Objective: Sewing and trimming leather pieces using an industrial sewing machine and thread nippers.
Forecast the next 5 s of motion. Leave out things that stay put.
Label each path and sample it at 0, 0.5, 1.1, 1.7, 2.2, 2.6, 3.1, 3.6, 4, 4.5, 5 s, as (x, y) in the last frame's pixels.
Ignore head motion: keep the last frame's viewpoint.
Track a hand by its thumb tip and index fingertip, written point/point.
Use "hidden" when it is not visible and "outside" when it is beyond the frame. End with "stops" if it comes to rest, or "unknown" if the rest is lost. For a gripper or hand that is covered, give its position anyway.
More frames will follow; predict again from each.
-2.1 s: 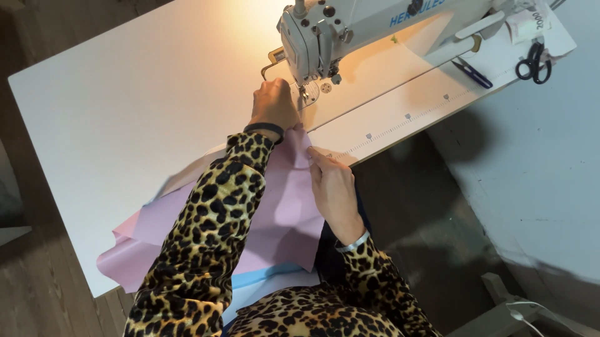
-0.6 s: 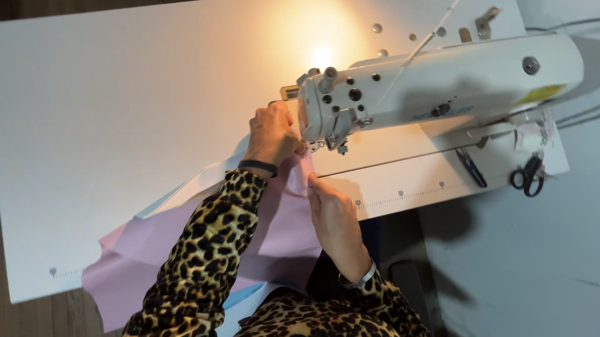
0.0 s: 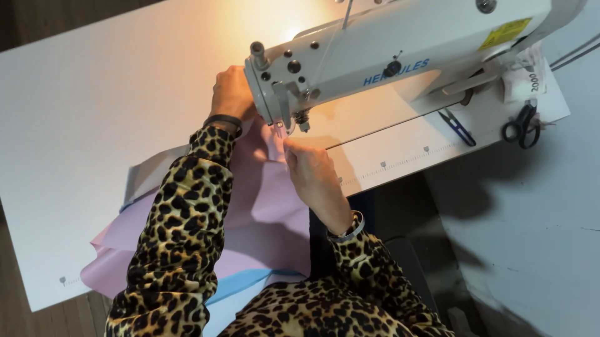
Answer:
pink, blue, white and black layered leather pieces: (234, 213) (235, 208) (227, 208) (231, 206) (215, 216) (201, 212) (198, 209) (198, 212) (193, 215) (176, 200) (179, 209)
left hand: (264, 77)/(254, 82) (267, 76)/(263, 72) (274, 90)/(268, 77) (275, 102)/(272, 81) (263, 135)/(261, 107) (272, 157)/(271, 125) (271, 159)/(270, 122) (272, 159)/(275, 136) (274, 160)/(277, 144) (288, 169)/(275, 135) (259, 238)/(248, 210)
right hand: (291, 153)/(290, 155) (294, 151)/(293, 140) (292, 153)/(287, 146) (290, 154)/(286, 151) (285, 151)/(282, 145) (282, 154)/(278, 133) (287, 167)/(296, 179) (296, 221)/(298, 205) (305, 214)/(305, 213) (269, 231)/(266, 216) (278, 235)/(275, 226)

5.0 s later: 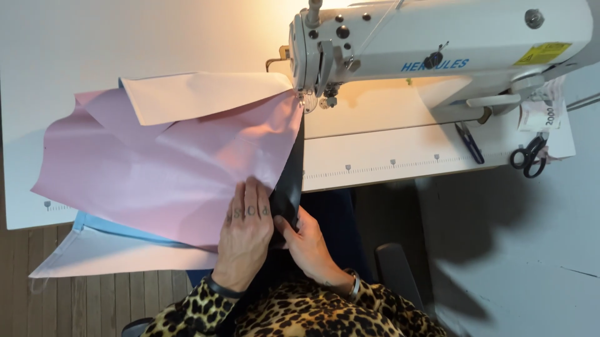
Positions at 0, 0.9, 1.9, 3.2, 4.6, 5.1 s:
pink, blue, white and black layered leather pieces: (183, 168) (169, 166) (168, 158) (208, 178) (186, 210) (192, 206)
left hand: (259, 214)/(255, 183) (300, 216)/(299, 194) (307, 207)/(304, 187) (274, 160)/(288, 145) (94, 214)/(99, 193) (103, 206)/(107, 185)
right hand: (276, 216)/(274, 208) (281, 227)/(288, 209) (308, 227)/(298, 217) (302, 130)/(309, 143) (302, 154)/(304, 158) (302, 156)/(304, 151)

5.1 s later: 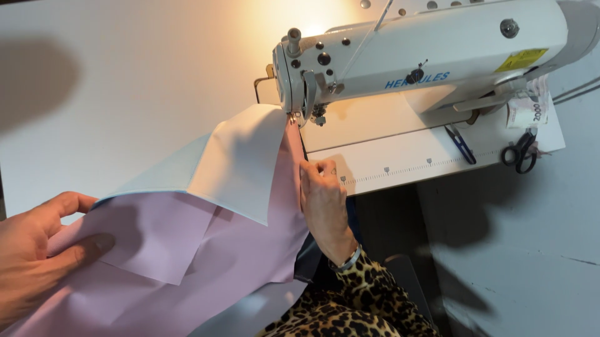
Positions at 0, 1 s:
left hand: (108, 236)/(111, 215) (116, 244)/(123, 219)

